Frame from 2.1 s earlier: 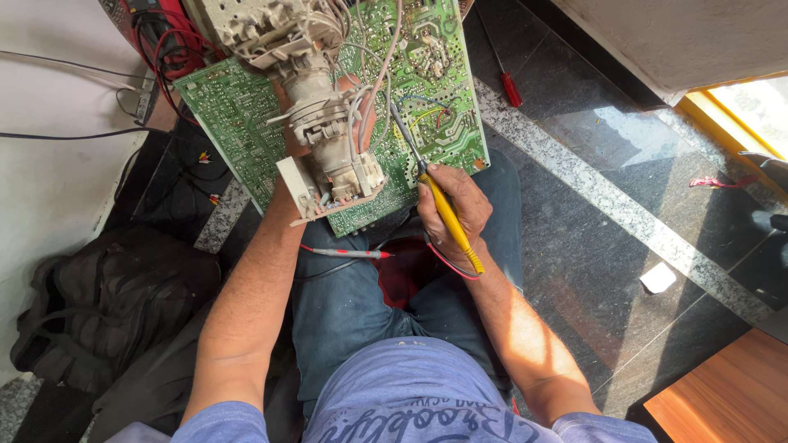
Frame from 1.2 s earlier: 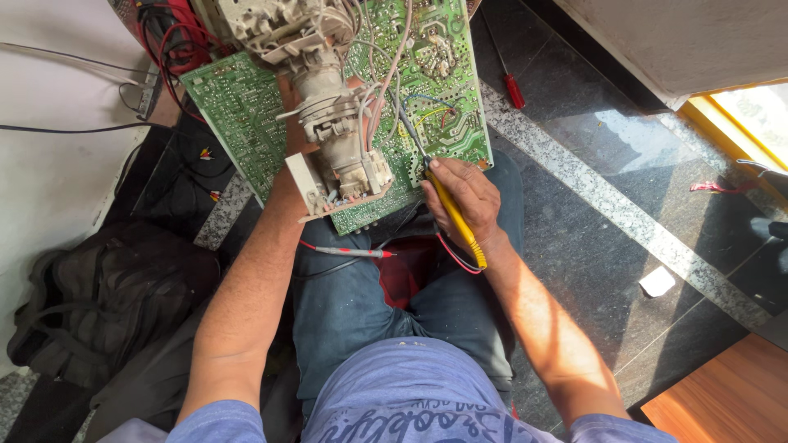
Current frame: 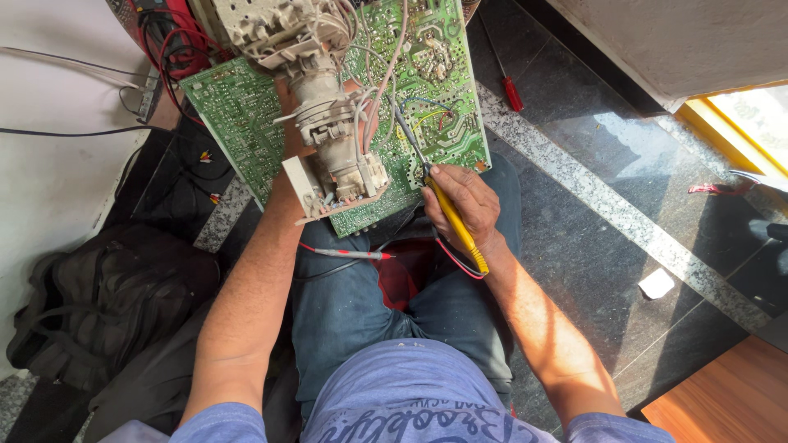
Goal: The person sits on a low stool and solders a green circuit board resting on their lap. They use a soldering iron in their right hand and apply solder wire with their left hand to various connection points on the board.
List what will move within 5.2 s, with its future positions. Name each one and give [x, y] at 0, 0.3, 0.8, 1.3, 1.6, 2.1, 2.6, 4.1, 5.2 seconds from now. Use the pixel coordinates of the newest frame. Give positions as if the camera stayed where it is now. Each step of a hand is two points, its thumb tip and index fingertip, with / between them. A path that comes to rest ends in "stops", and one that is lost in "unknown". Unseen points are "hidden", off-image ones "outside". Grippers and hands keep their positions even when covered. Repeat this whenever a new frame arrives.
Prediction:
yellow soldering iron: [441, 196] [440, 194] [439, 193] [439, 193] [435, 194] [433, 195] [433, 195] [443, 196] [449, 179]
left hand: [268, 88]/[353, 85] [269, 88]/[354, 85] [266, 88]/[352, 83] [264, 87]/[350, 82] [265, 86]/[352, 82] [267, 83]/[355, 82] [267, 83]/[355, 83] [275, 83]/[359, 87] [283, 80]/[358, 85]

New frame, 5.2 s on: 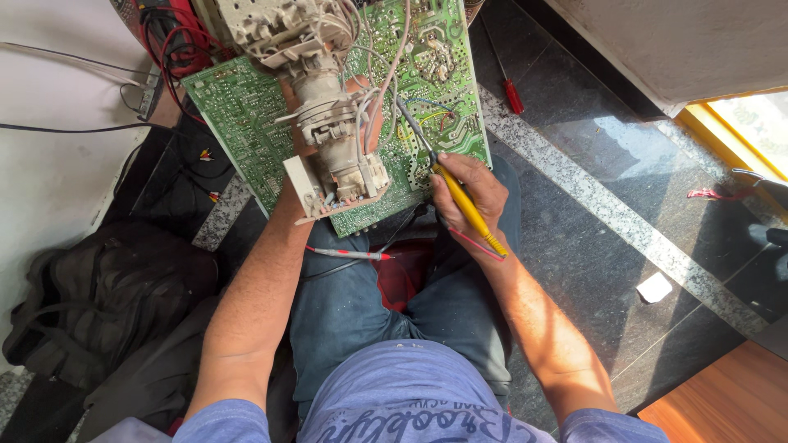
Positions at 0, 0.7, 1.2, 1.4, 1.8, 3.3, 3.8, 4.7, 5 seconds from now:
yellow soldering iron: [449, 181] [491, 136] [490, 136] [488, 140] [489, 144] [480, 152] [486, 138] stops
left hand: [284, 80]/[360, 85] [278, 77]/[350, 81] [280, 78]/[348, 84] [279, 78]/[345, 84] [288, 77]/[351, 86] [301, 71]/[351, 85] [304, 86]/[350, 104] [308, 74]/[349, 95] [306, 76]/[344, 99]
right hand: [434, 173]/[443, 157] [476, 141]/[473, 119] [474, 142]/[472, 119] [473, 146]/[471, 123] [476, 148]/[474, 127] [466, 153]/[464, 134] [473, 145]/[471, 123] stops

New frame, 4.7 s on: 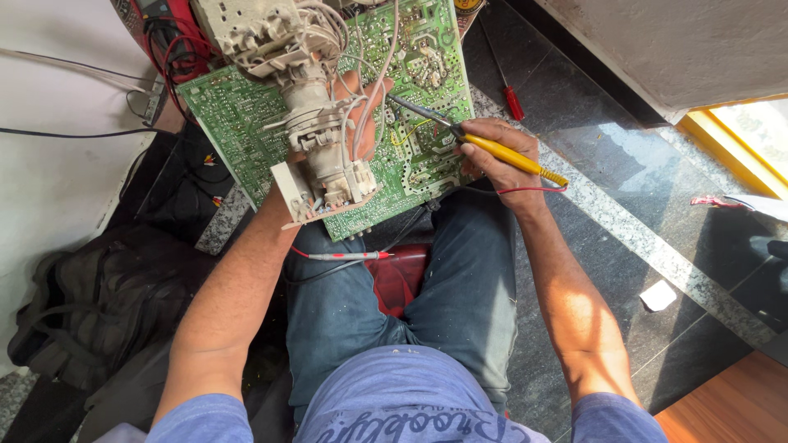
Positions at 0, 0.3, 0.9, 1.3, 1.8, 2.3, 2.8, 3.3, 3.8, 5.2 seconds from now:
left hand: [303, 81]/[343, 102] [301, 84]/[338, 106] [302, 103]/[332, 125] [287, 100]/[344, 103] [281, 94]/[365, 118] [300, 98]/[362, 122] [333, 105]/[367, 146] [350, 128]/[367, 154] [356, 116]/[366, 163] [357, 108]/[365, 154]

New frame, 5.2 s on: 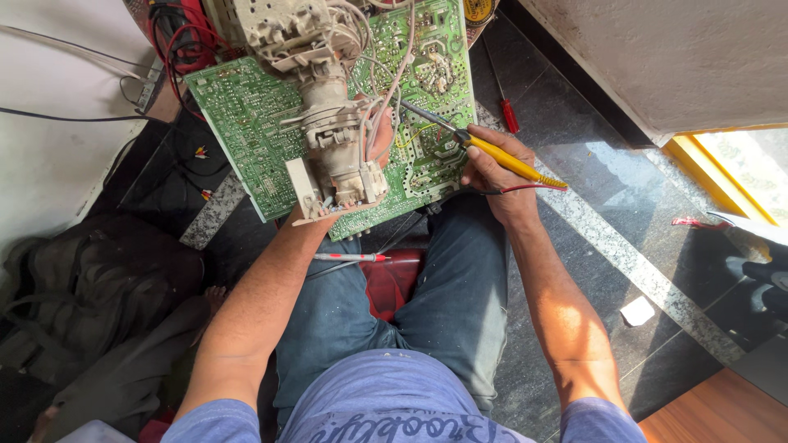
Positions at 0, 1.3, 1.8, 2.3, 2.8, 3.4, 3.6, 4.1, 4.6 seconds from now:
yellow soldering iron: [484, 146] [449, 188] [453, 155] [457, 150] [465, 151] [456, 174] [449, 178] [456, 191] [563, 214]
left hand: [364, 110]/[369, 156] [317, 96]/[365, 101] [309, 95]/[360, 96] [320, 100]/[355, 97] [325, 100]/[353, 99] [344, 99]/[345, 100] [340, 107]/[353, 104] [380, 132]/[372, 108] [388, 134]/[379, 130]
right hand: [472, 150]/[470, 129] [443, 176]/[410, 158] [437, 154]/[407, 133] [429, 153]/[418, 125] [434, 150]/[429, 125] [443, 171]/[411, 143] [441, 171]/[408, 154] [451, 181]/[416, 164] [551, 195]/[549, 172]

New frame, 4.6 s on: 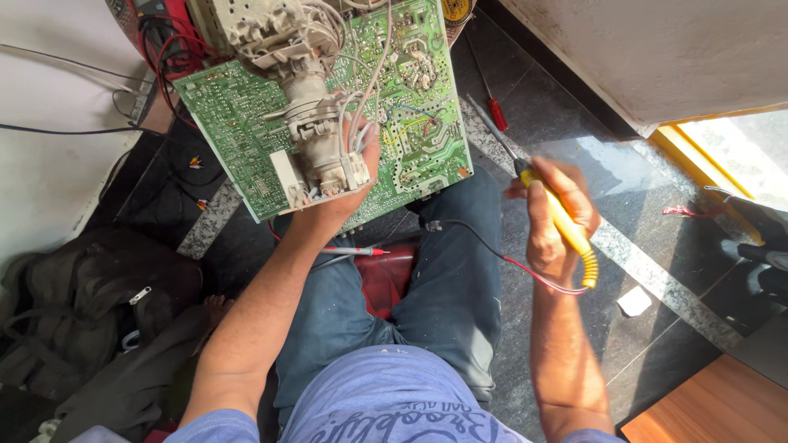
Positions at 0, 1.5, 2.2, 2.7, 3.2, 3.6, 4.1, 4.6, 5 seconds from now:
yellow soldering iron: [544, 199] [478, 179] [450, 158] [449, 146] [437, 159] [441, 151] [441, 149] [462, 126] [455, 129]
left hand: [373, 130]/[364, 127] [336, 115]/[351, 114] [326, 102]/[349, 104] [322, 101]/[349, 104] [315, 102]/[347, 107] [306, 90]/[341, 97] [300, 92]/[340, 101] [295, 90]/[339, 102] [292, 89]/[340, 103]
right hand: [532, 182]/[529, 160] [458, 181]/[469, 155] [432, 158]/[434, 136] [426, 147]/[428, 123] [412, 158]/[411, 131] [417, 151]/[416, 125] [416, 150]/[414, 124] [436, 128]/[436, 104] [429, 133]/[426, 108]

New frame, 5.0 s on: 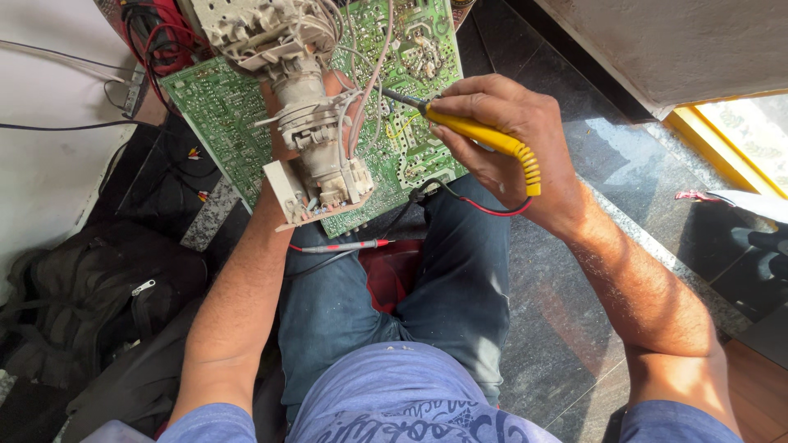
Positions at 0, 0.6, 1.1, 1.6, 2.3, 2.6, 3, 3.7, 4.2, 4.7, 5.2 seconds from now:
yellow soldering iron: [465, 127] [471, 108] [455, 140] [449, 151] [457, 137] [471, 118] [494, 162] [460, 162] [453, 156] [445, 150] [449, 147]
left hand: [288, 81]/[340, 94] [286, 75]/[342, 90] [303, 76]/[340, 88] [289, 75]/[332, 74] [281, 75]/[339, 82] stops
right hand: [437, 131]/[433, 104] [440, 111]/[443, 88] [426, 142]/[424, 114] [419, 150]/[421, 122] [426, 133]/[434, 111] [442, 116]/[449, 99] [471, 151]/[480, 131] [437, 159]/[444, 132] [429, 154]/[432, 127] [416, 150]/[409, 120] [420, 146]/[417, 117]

